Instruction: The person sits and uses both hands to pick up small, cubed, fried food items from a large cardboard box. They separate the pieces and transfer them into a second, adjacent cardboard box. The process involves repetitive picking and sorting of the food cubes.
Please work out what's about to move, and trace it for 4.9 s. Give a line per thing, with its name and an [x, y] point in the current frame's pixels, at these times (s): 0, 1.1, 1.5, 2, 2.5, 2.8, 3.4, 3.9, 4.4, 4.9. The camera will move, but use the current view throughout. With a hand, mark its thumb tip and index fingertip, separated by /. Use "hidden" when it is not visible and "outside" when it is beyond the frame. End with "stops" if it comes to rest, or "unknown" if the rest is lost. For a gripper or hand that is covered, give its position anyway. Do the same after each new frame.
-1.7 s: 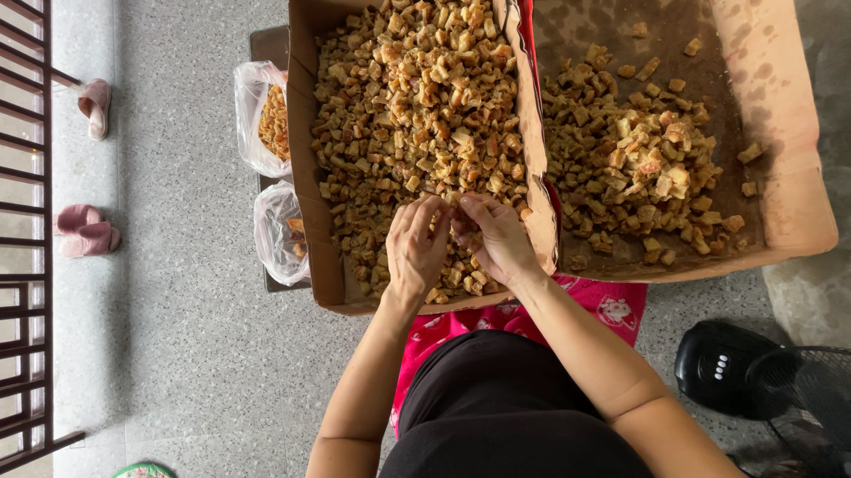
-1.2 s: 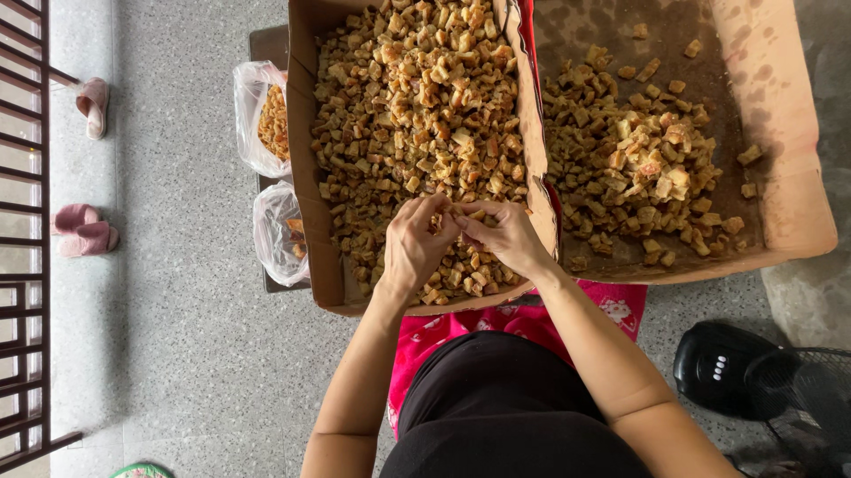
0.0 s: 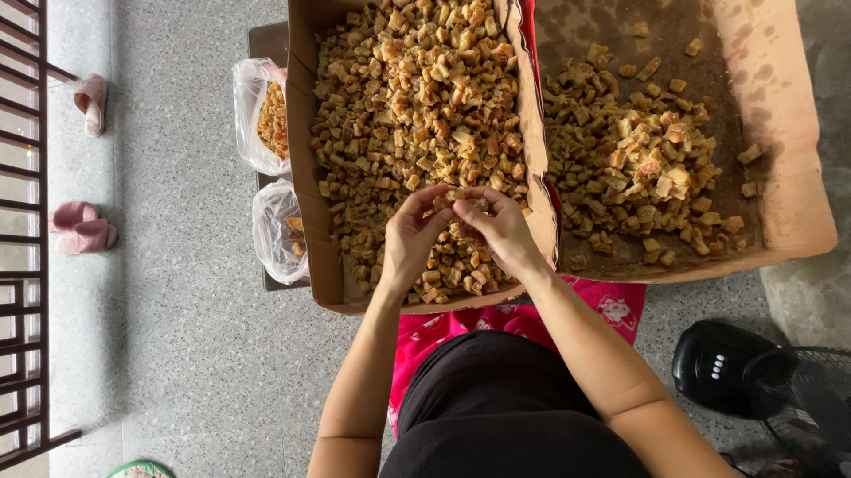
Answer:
handful of fried food cubes: [460, 207] [476, 214] [465, 216] [466, 217] [474, 218] [479, 213] [633, 120] hidden hidden hidden
handful of fried food cubes: hidden hidden hidden hidden hidden hidden hidden hidden [425, 213] [468, 216]
left hand: [449, 214]/[445, 186] [430, 203]/[445, 190] [430, 203]/[432, 190] [446, 218]/[448, 193] [411, 201]/[417, 192] [467, 226]/[468, 204] [413, 199]/[414, 188] [495, 191]/[494, 146] [428, 217]/[437, 198] [439, 235]/[477, 205]
right hand: [464, 208]/[454, 203] [498, 186]/[483, 196] [488, 204]/[466, 200] [471, 201]/[465, 205] [487, 193]/[469, 197] [496, 179]/[467, 181] [651, 87]/[640, 96] [590, 144]/[601, 128] [505, 194]/[504, 188] [483, 177]/[452, 184]

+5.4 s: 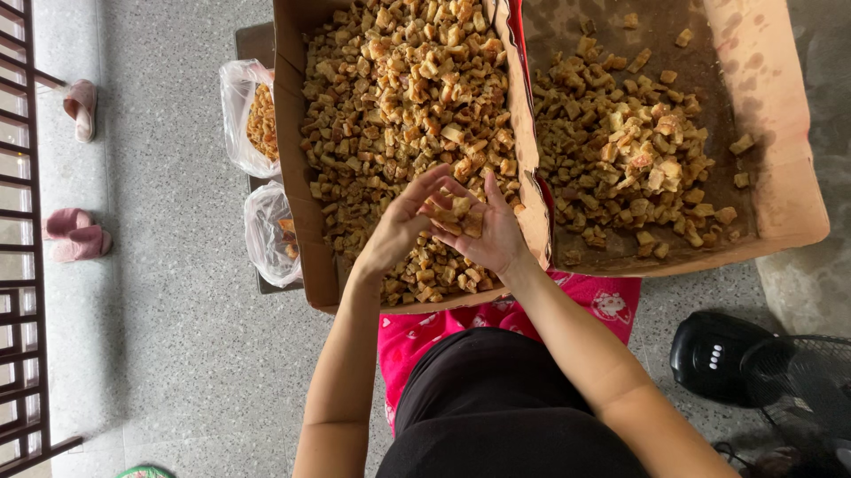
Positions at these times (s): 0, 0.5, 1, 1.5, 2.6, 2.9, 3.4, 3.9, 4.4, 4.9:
handful of fried food cubes: [460, 216] [465, 213] [443, 208] [452, 211] [473, 225] [481, 211] [458, 223] [572, 171] hidden hidden
left hand: [429, 223]/[445, 174] [435, 218]/[436, 190] [419, 207]/[437, 202] [424, 198]/[436, 194] [383, 185]/[395, 182] [393, 193]/[402, 183] [433, 222]/[437, 177] [417, 178]/[427, 166] [469, 177]/[483, 149] [441, 180]/[445, 178]
right hand: [495, 173]/[446, 179] [500, 170]/[448, 178] [465, 198]/[447, 194] [460, 201]/[455, 208] [474, 216]/[467, 209] [480, 190]/[476, 184] [474, 185]/[442, 194] [574, 144]/[569, 147] [547, 141]/[550, 122] [492, 187]/[473, 179]

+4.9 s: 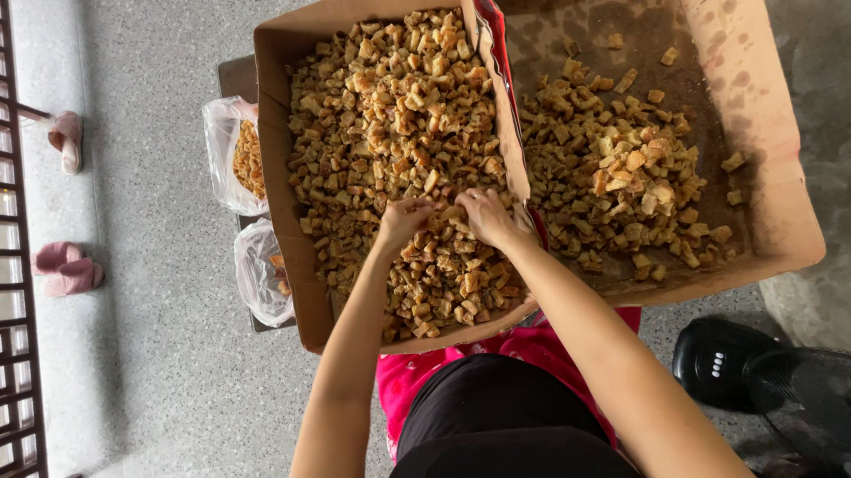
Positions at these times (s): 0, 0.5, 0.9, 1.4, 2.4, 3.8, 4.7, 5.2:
handful of fried food cubes: [445, 203] [460, 229] [439, 248] [430, 248] [440, 257] [440, 254] [447, 267] [448, 274]
left hand: [428, 209]/[432, 206] [410, 232]/[419, 224] [401, 252]/[405, 207] [433, 263]/[423, 226] [427, 249]/[431, 234] [423, 237]/[431, 232] [428, 239]/[435, 229] [417, 237]/[428, 232]
right hand: [480, 212]/[461, 204] [488, 197]/[456, 205] [471, 218]/[455, 227] [446, 250]/[439, 244] [446, 249]/[433, 251] [453, 249]/[441, 250] [443, 257]/[429, 253] [450, 248]/[431, 256]

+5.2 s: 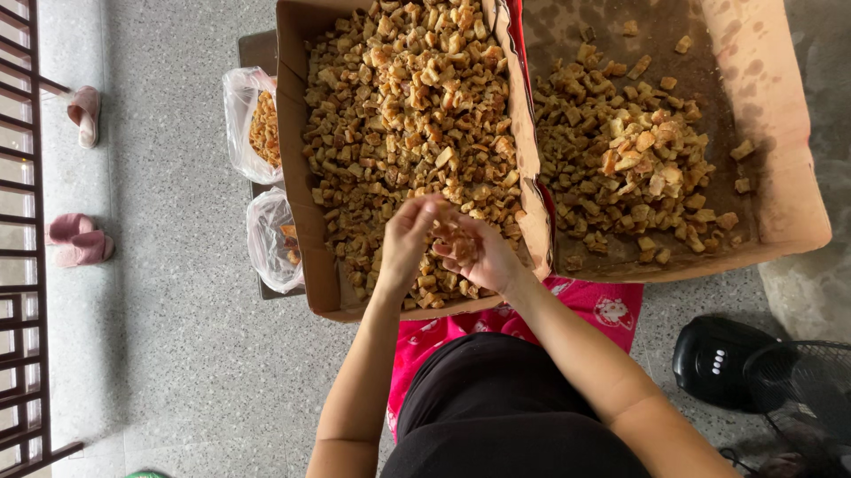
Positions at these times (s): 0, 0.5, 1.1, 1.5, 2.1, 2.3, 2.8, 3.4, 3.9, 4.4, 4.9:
handful of fried food cubes: [459, 244] [588, 174] hidden hidden hidden hidden hidden hidden hidden hidden hidden
handful of fried food cubes: hidden hidden [448, 192] [445, 209] [460, 213] [457, 213] [457, 213] [449, 204] [482, 231] hidden hidden
left hand: [430, 205]/[441, 203] [430, 197]/[434, 187] [447, 200]/[449, 189] [429, 201]/[439, 180] [447, 222]/[442, 184] [450, 214]/[450, 181] [452, 216]/[448, 193] [423, 194]/[444, 199] [468, 227]/[471, 208] [398, 192]/[400, 183] [439, 235]/[425, 198]
right hand: [462, 218]/[443, 226] [603, 151]/[590, 150] [556, 169]/[551, 161] [466, 199]/[448, 193] [478, 197]/[467, 213] [468, 208]/[451, 203] [473, 205]/[461, 203] [468, 208]/[458, 204] [489, 196]/[473, 200] [656, 150]/[662, 135] [469, 210]/[466, 194]

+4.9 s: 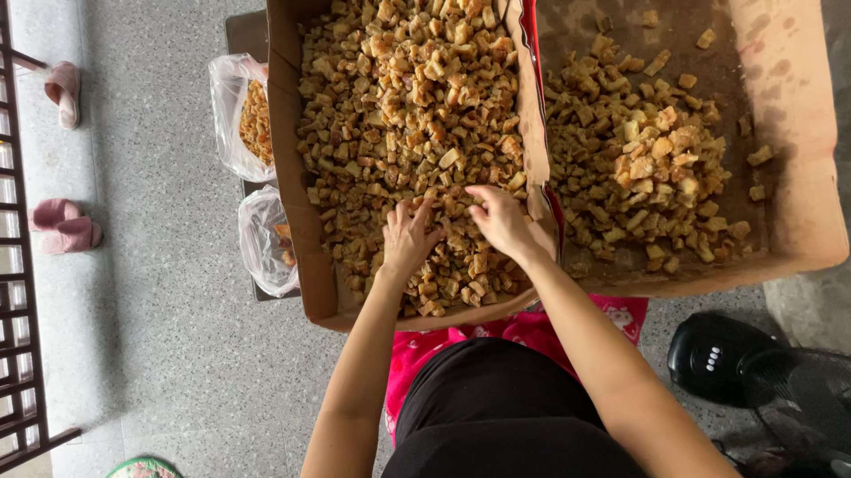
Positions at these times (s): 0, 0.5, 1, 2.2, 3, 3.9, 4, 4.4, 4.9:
handful of fried food cubes: hidden hidden [441, 216] [460, 222] [452, 218] [461, 214] [468, 210] [471, 216] [476, 218]
left hand: [440, 233]/[426, 196] [403, 215]/[403, 207] [405, 207]/[420, 199] [421, 205]/[422, 184] [446, 216]/[441, 202] [419, 207]/[437, 191] [414, 209]/[427, 184] [434, 214]/[437, 188] [456, 220]/[461, 207]
right hand: [470, 208]/[467, 192] [460, 215]/[455, 188] [462, 195]/[450, 194] [478, 188]/[443, 194] [467, 198]/[451, 206] [480, 200]/[471, 201] [482, 202]/[473, 192] [483, 188]/[474, 192] [488, 186]/[473, 190]

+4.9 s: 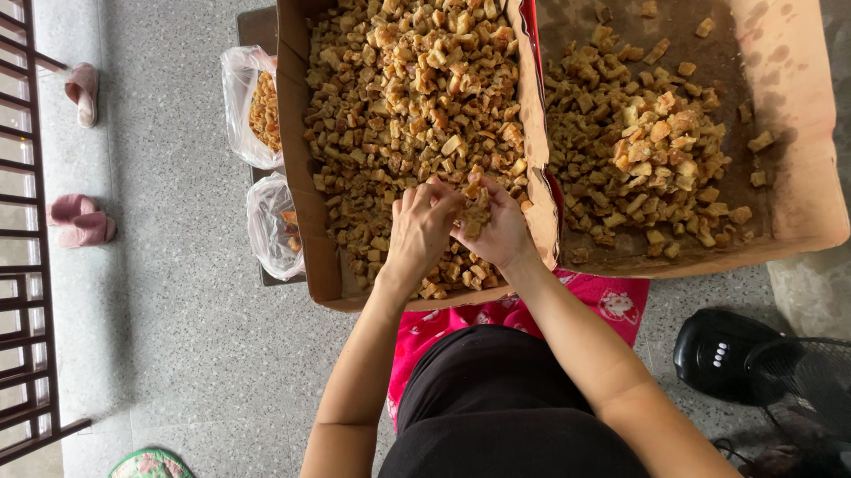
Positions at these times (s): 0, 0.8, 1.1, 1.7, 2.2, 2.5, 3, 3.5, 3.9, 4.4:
handful of fried food cubes: [473, 208] [660, 149] hidden hidden hidden hidden hidden hidden hidden hidden
handful of fried food cubes: hidden hidden hidden [505, 185] [560, 188] [536, 192] [463, 210] [477, 214] [478, 203] [478, 212]
left hand: [453, 211]/[459, 198] [413, 195]/[418, 176] [423, 190]/[431, 175] [447, 174]/[451, 156] [483, 244]/[483, 196] [442, 203]/[444, 191] [449, 179]/[452, 172] [469, 195]/[474, 169] [459, 226]/[450, 207] [452, 198]/[455, 184]
right hand: [486, 176]/[471, 180] [683, 118]/[678, 120] [658, 133]/[680, 117] [513, 159]/[504, 168] [566, 154]/[557, 159] [537, 165]/[526, 165] [479, 173]/[454, 179] [504, 175]/[460, 177] [510, 174]/[464, 170] [507, 176]/[455, 182]

